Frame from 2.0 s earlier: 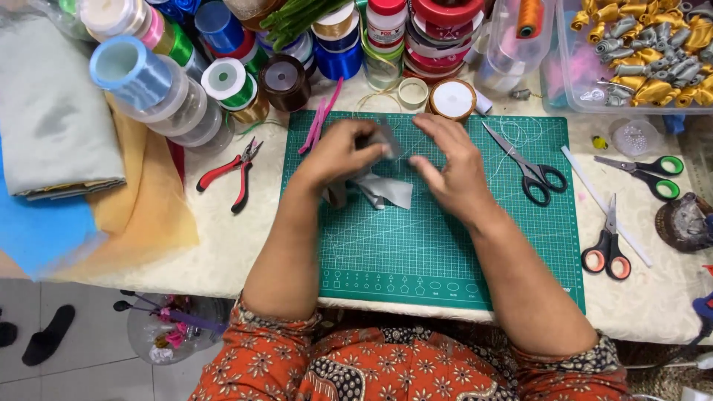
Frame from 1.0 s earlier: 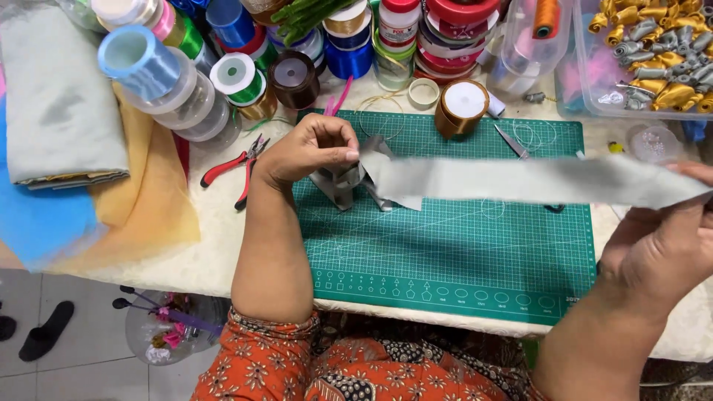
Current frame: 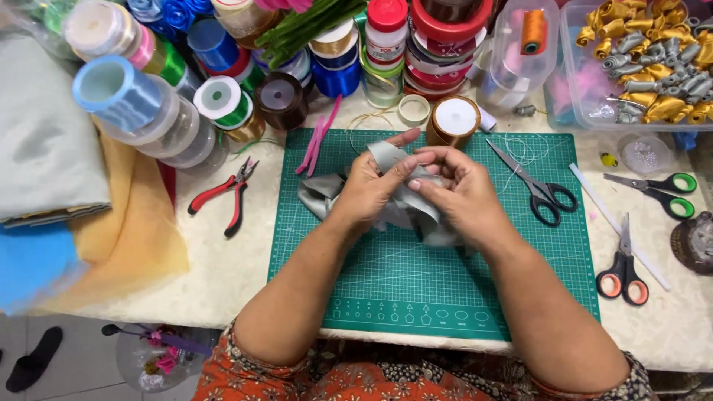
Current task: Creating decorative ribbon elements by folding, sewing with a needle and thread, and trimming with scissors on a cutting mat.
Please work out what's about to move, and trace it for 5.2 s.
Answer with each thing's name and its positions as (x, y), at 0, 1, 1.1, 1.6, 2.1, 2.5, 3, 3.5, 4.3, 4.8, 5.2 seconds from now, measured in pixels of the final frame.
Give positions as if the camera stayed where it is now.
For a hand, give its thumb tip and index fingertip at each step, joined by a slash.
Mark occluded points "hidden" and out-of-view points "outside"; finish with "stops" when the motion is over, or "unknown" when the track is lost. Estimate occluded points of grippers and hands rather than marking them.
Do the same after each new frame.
gray satin fabric strip: (410, 192) (427, 187) (426, 187) (434, 172) (430, 177) (429, 176) (428, 175) (428, 172) (423, 164) (415, 160) (413, 159)
left hand: (418, 160)/(417, 131) (432, 184)/(410, 196) (431, 184)/(409, 194) (409, 158)/(418, 165) (431, 170)/(424, 154) (421, 161)/(418, 156) (423, 161)/(420, 154) (409, 152)/(415, 160) (417, 162)/(415, 154) (406, 159)/(406, 136) (399, 154)/(404, 131)
right hand: (411, 184)/(416, 153) (455, 165)/(451, 183) (453, 165)/(451, 183) (451, 158)/(450, 158) (436, 166)/(438, 166) (436, 164)/(435, 169) (437, 165)/(435, 174) (439, 163)/(433, 176) (440, 163)/(438, 156) (437, 169)/(421, 170) (438, 168)/(420, 168)

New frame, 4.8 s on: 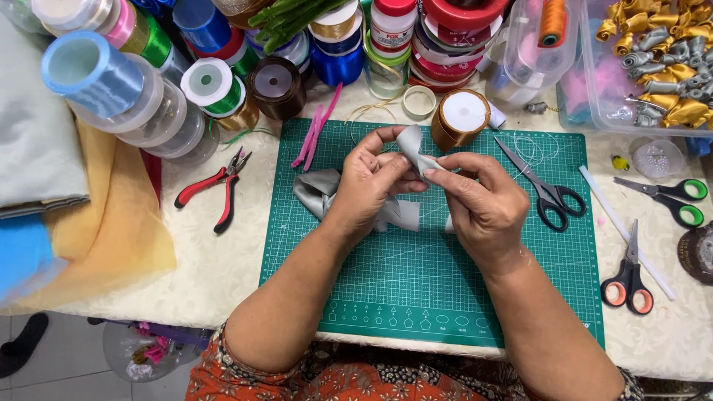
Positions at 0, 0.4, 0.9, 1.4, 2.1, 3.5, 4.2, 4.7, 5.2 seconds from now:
gray satin fabric strip: (421, 160) (419, 159) (428, 177) (421, 167) (445, 183) (447, 176) (446, 176) (449, 174) (449, 183)
left hand: (411, 158)/(411, 132) (404, 154)/(410, 128) (424, 170)/(417, 130) (425, 173)/(416, 126) (431, 167)/(453, 143) (427, 171)/(429, 134) (432, 171)/(425, 135) (435, 171)/(438, 168) (437, 174)/(442, 173)
right hand: (445, 172)/(428, 173) (446, 171)/(427, 171) (444, 172)/(439, 161) (425, 185)/(426, 172) (439, 176)/(438, 180) (439, 176)/(434, 186) (442, 176)/(437, 176) (442, 176)/(440, 178) (444, 174)/(440, 171)

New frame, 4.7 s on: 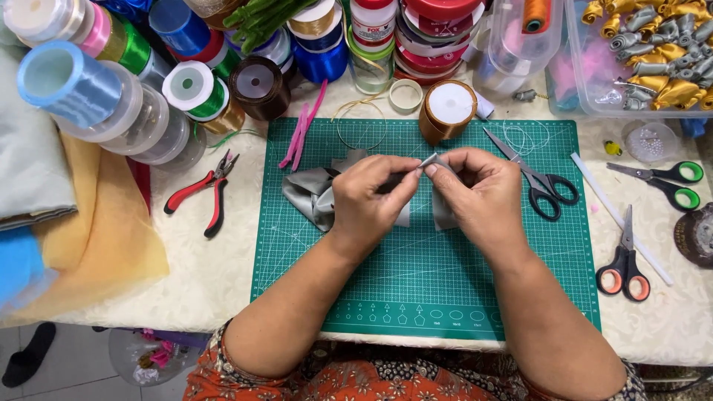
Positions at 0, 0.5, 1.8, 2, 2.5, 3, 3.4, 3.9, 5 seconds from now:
left hand: (420, 168)/(422, 164) (422, 171)/(426, 170) (422, 174)/(420, 172) (418, 171)/(417, 174) (413, 169)/(412, 178) (417, 170)/(416, 178) (424, 174)/(420, 166) (422, 168)/(420, 162) (427, 175)/(427, 171)
right hand: (429, 172)/(427, 174) (431, 170)/(427, 167) (437, 158)/(431, 163) (436, 159)/(431, 168) (439, 162)/(425, 168) (423, 169)/(419, 163) (434, 165)/(429, 162) (431, 168)/(428, 165) (436, 172)/(430, 168)

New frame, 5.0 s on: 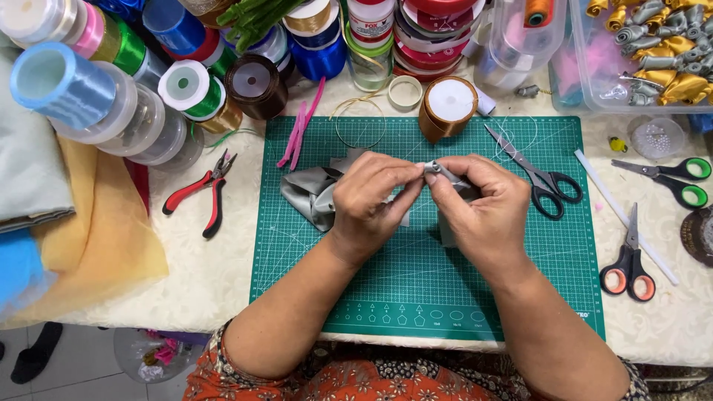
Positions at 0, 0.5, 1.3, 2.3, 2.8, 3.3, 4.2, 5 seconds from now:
gray satin fabric strip: (439, 175) (441, 173) (428, 172) (424, 178) (436, 178) (442, 180) (439, 172) (433, 173)
left hand: (426, 174)/(426, 171) (421, 176)/(423, 171) (410, 170)/(412, 175) (415, 182)/(417, 179) (422, 180)/(427, 179) (426, 191)/(430, 188) (420, 172)/(419, 167) (421, 171)/(420, 174)
right hand: (435, 171)/(429, 167) (436, 182)/(435, 170) (434, 176)/(447, 164) (433, 179)/(442, 179) (432, 176)/(431, 169) (434, 171)/(438, 169) (439, 164)/(441, 166) (425, 175)/(428, 167)

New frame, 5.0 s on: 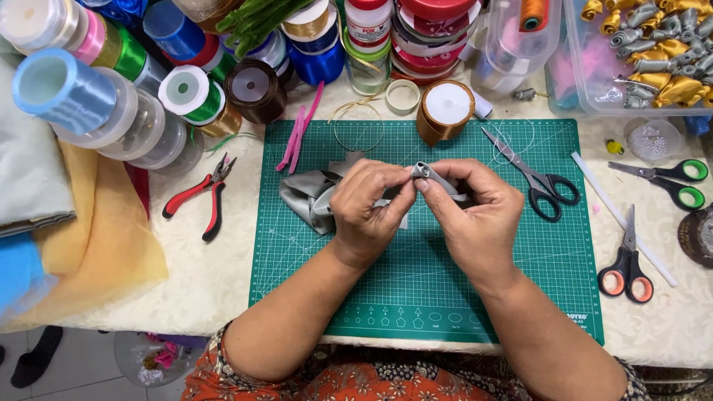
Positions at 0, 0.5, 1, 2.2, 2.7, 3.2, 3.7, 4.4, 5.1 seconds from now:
gray satin fabric strip: (429, 176) (437, 180) (434, 180) (420, 205) (417, 183) (432, 176) (432, 184) (433, 192) (434, 186)
left hand: (417, 174)/(415, 177) (423, 182)/(424, 180) (424, 185)/(428, 178) (404, 195)/(411, 196) (403, 180)/(405, 182) (421, 181)/(425, 180) (418, 186)/(415, 180) (423, 193)/(415, 190) (425, 189)/(432, 200)
right hand: (421, 178)/(424, 170) (429, 178)/(434, 173) (427, 185)/(427, 171) (430, 193)/(400, 219) (429, 187)/(421, 189) (433, 174)/(435, 168) (429, 176)/(426, 175) (414, 190)/(418, 177) (420, 192)/(418, 183)

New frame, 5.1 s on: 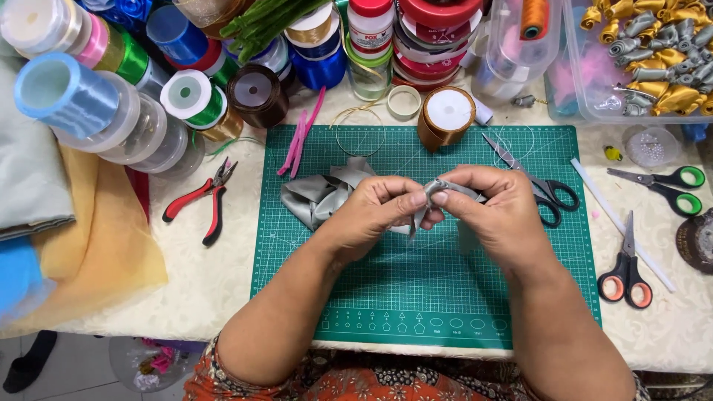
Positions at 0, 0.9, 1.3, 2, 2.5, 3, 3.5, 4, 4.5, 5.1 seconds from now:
gray satin fabric strip: (438, 192) (440, 190) (436, 197) (440, 188) (426, 182) (433, 186) (433, 188) (440, 195) (440, 188) (429, 182)
left hand: (428, 195)/(435, 206) (432, 192)/(431, 182) (425, 198)/(421, 189) (427, 186)/(430, 183) (413, 175)/(420, 180) (424, 185)/(428, 180) (422, 187)/(423, 176) (430, 198)/(430, 190) (427, 189)/(429, 181) (425, 185)/(428, 186)
right hand: (424, 198)/(421, 189) (443, 186)/(436, 180) (423, 202)/(423, 181) (435, 190)/(432, 160) (442, 208)/(452, 201) (434, 186)/(432, 180) (434, 192)/(433, 186) (436, 195)/(437, 190) (435, 194)/(433, 187) (450, 174)/(445, 175)

